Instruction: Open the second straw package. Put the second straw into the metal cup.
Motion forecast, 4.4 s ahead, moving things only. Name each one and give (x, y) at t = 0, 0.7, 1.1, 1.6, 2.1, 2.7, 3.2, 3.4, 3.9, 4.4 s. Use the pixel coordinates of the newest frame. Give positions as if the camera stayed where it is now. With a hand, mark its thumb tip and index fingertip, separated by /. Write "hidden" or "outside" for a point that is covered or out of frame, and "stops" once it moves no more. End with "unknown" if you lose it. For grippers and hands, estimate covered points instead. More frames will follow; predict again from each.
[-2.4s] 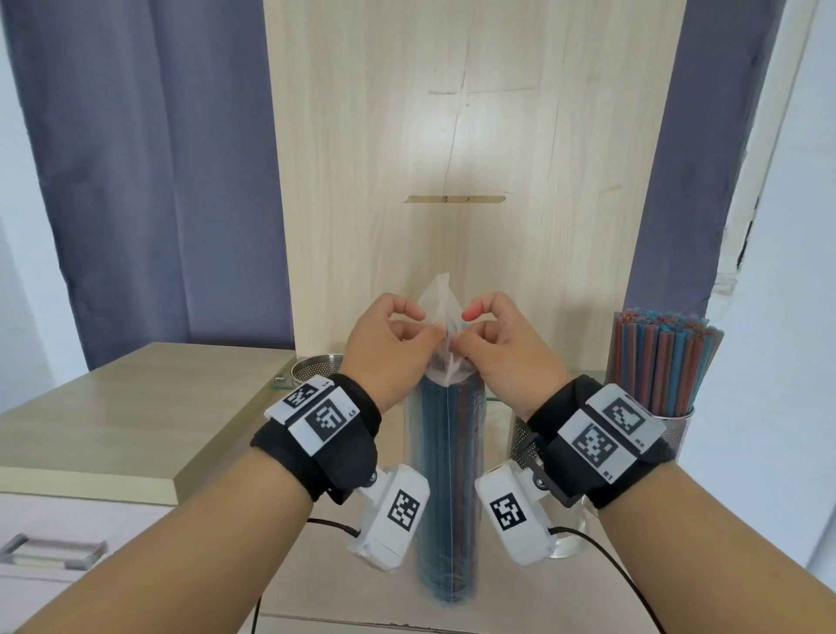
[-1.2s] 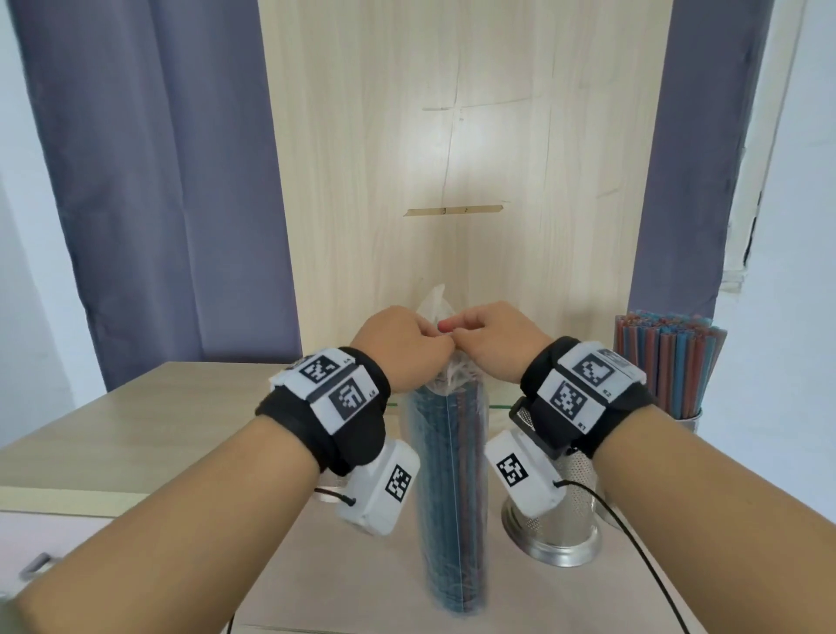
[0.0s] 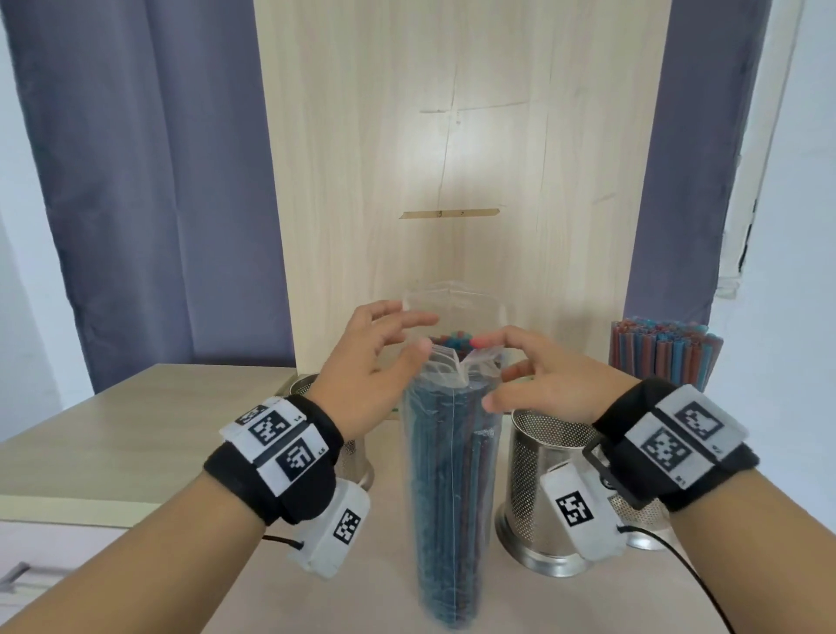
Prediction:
clear plastic package of blue and red straws: (451, 477) (444, 481) (443, 482) (445, 486) (435, 484) (435, 455) (435, 447) (430, 446) (443, 447) (440, 445)
perforated metal cup: (545, 490) (545, 490) (545, 490) (545, 490) (545, 490) (545, 490) (545, 490) (511, 471) (503, 473) (503, 473)
left hand: (436, 341)/(443, 318) (412, 372)/(388, 410) (414, 431)/(383, 336) (422, 467)/(424, 360) (436, 459)/(393, 366) (451, 485)/(413, 382) (455, 468)/(399, 378) (449, 465)/(392, 381) (461, 470)/(412, 389) (462, 475)/(395, 382)
right hand: (478, 402)/(465, 352) (482, 352)/(509, 384) (476, 423)/(485, 333) (479, 454)/(452, 358) (462, 442)/(484, 351) (426, 459)/(448, 386) (469, 409)/(496, 350) (506, 434)/(540, 384) (452, 398)/(479, 387) (437, 402)/(468, 361)

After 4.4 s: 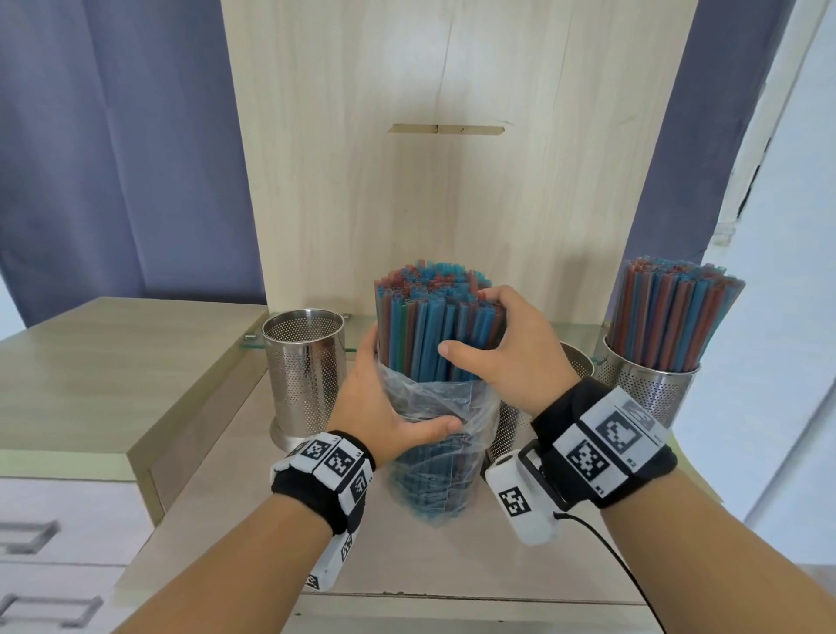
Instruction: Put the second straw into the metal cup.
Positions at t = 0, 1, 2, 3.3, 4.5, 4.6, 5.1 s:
perforated metal cup: (529, 421) (529, 421) (529, 421) (529, 421) (529, 421) (529, 421) (552, 427)
bunch of mostly blue straws: hidden (488, 336) (642, 202) (638, 222) (535, 346) stops
left hand: (461, 421)/(386, 321) (458, 416)/(372, 316) (457, 410)/(381, 321) stops
right hand: (437, 344)/(472, 298) (457, 305)/(470, 295) (661, 105)/(686, 89) (596, 169)/(608, 158) (526, 311)/(531, 324) (535, 303)/(539, 325) (521, 383)/(584, 330)

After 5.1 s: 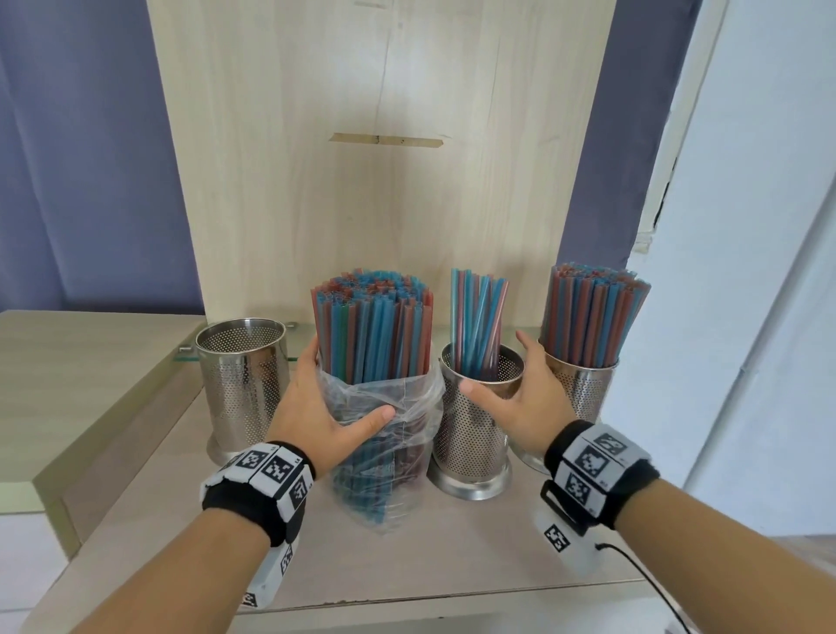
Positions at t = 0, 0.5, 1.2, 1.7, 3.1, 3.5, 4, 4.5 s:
clear plastic package of blue and red straws: (376, 395) (376, 389) (387, 367) (402, 366) stops
perforated metal cup: (475, 422) (466, 409) stops
bunch of mostly teal straws: hidden hidden hidden hidden (339, 330) (328, 276) (293, 177) (366, 376)
left hand: (392, 411)/(321, 331) (377, 395)/(322, 324) (399, 361)/(364, 353) (425, 335)/(312, 271) (351, 284)/(347, 295) (340, 215)/(330, 217) (261, 70)/(260, 69) (382, 291)/(378, 304)
right hand: (459, 384)/(518, 331) (441, 391)/(498, 335) stops

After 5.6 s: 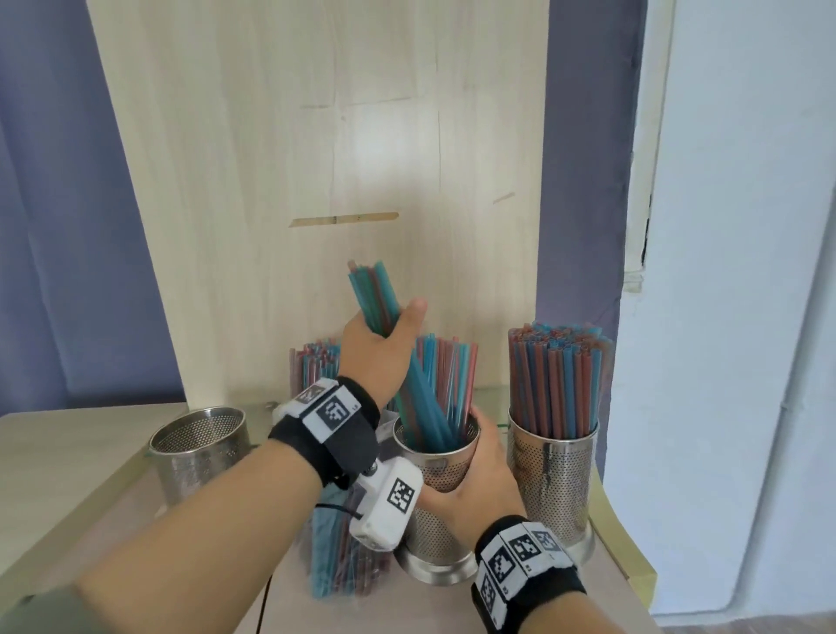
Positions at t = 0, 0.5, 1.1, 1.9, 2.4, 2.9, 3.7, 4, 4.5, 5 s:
clear plastic package of blue and red straws: (336, 471) (336, 471) (336, 471) (346, 464) (336, 471) (303, 481) (295, 473) (297, 469) (305, 455) (293, 471)
perforated metal cup: (436, 497) (437, 496) (438, 496) (437, 495) (437, 496) (440, 491) (440, 493) (440, 492) (402, 504) (402, 504)
bunch of mostly teal straws: (409, 373) (420, 396) (421, 408) hidden hidden hidden hidden hidden hidden hidden
left hand: (420, 298)/(411, 323) (450, 356)/(424, 343) (445, 359)/(425, 342) (380, 402)/(278, 336) (349, 444)/(269, 373) (323, 495)/(267, 409) (316, 488)/(254, 417) (320, 485)/(266, 401) (326, 487)/(270, 410) (329, 484)/(267, 399)
right hand: (398, 481)/(468, 401) (401, 482)/(467, 401) (403, 482)/(468, 400) (404, 485)/(466, 402) (405, 482)/(469, 402) (409, 482)/(471, 402) (409, 480)/(475, 399) (409, 478)/(475, 399) (367, 471)/(434, 365) (319, 428)/(369, 359)

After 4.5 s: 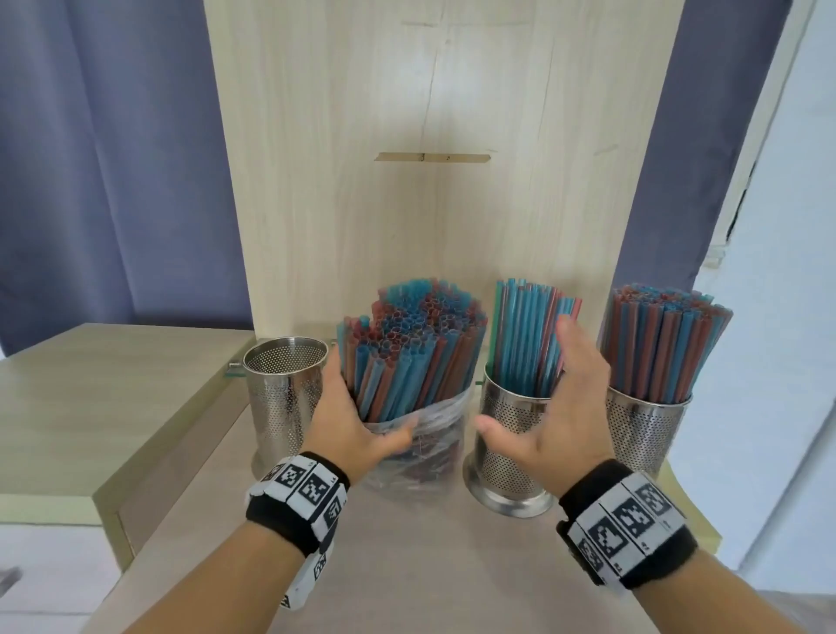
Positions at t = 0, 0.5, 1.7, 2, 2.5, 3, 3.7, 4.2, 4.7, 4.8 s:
clear plastic package of blue and red straws: (411, 390) (410, 402) stops
bunch of mostly red straws: hidden (455, 374) (478, 311) (481, 300) (523, 232) (566, 290) (500, 454) (612, 212) (538, 331) (537, 333)
left hand: (413, 423)/(363, 344) (420, 420)/(362, 333) (422, 421)/(341, 333) (421, 420)/(343, 333) (417, 413)/(343, 334) (414, 411)/(345, 333) (414, 409)/(351, 335) stops
right hand: (475, 411)/(550, 315) (420, 366)/(467, 304) (473, 236)/(472, 244) (472, 227)/(478, 230) (530, 138)/(542, 142) (557, 197)/(566, 194) (472, 400)/(479, 401) (567, 164)/(577, 161) (511, 295)/(511, 298) (511, 295)/(510, 298)

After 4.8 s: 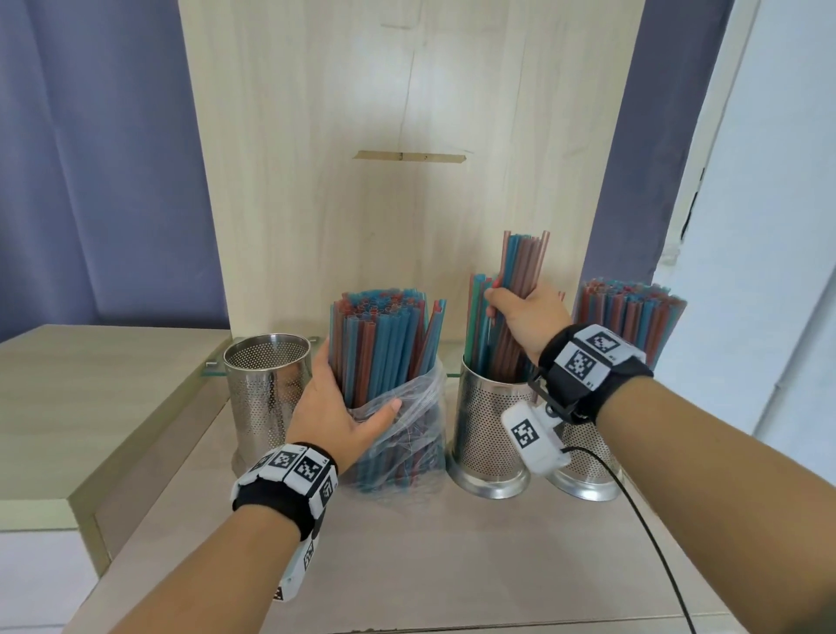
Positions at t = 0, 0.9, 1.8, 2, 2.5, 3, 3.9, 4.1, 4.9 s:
clear plastic package of blue and red straws: (388, 392) (387, 394) (386, 394) (386, 393) (384, 393) (385, 395) (372, 429) (373, 434) (400, 411)
bunch of mostly red straws: (513, 324) (518, 344) hidden hidden hidden hidden hidden hidden hidden
left hand: (398, 399)/(337, 334) (397, 399)/(340, 336) (396, 400)/(340, 340) (394, 400)/(338, 341) (394, 399)/(337, 339) (394, 401)/(336, 338) (394, 463)/(357, 380) (382, 469)/(345, 372) (431, 440)/(373, 352)
right hand: (488, 289)/(488, 292) (487, 317)/(556, 263) (538, 332)/(564, 278) (498, 366)/(503, 335) (475, 362)/(468, 335) (472, 371)/(485, 315) (370, 461)/(423, 340) (373, 468)/(388, 362) (355, 411)/(477, 292)

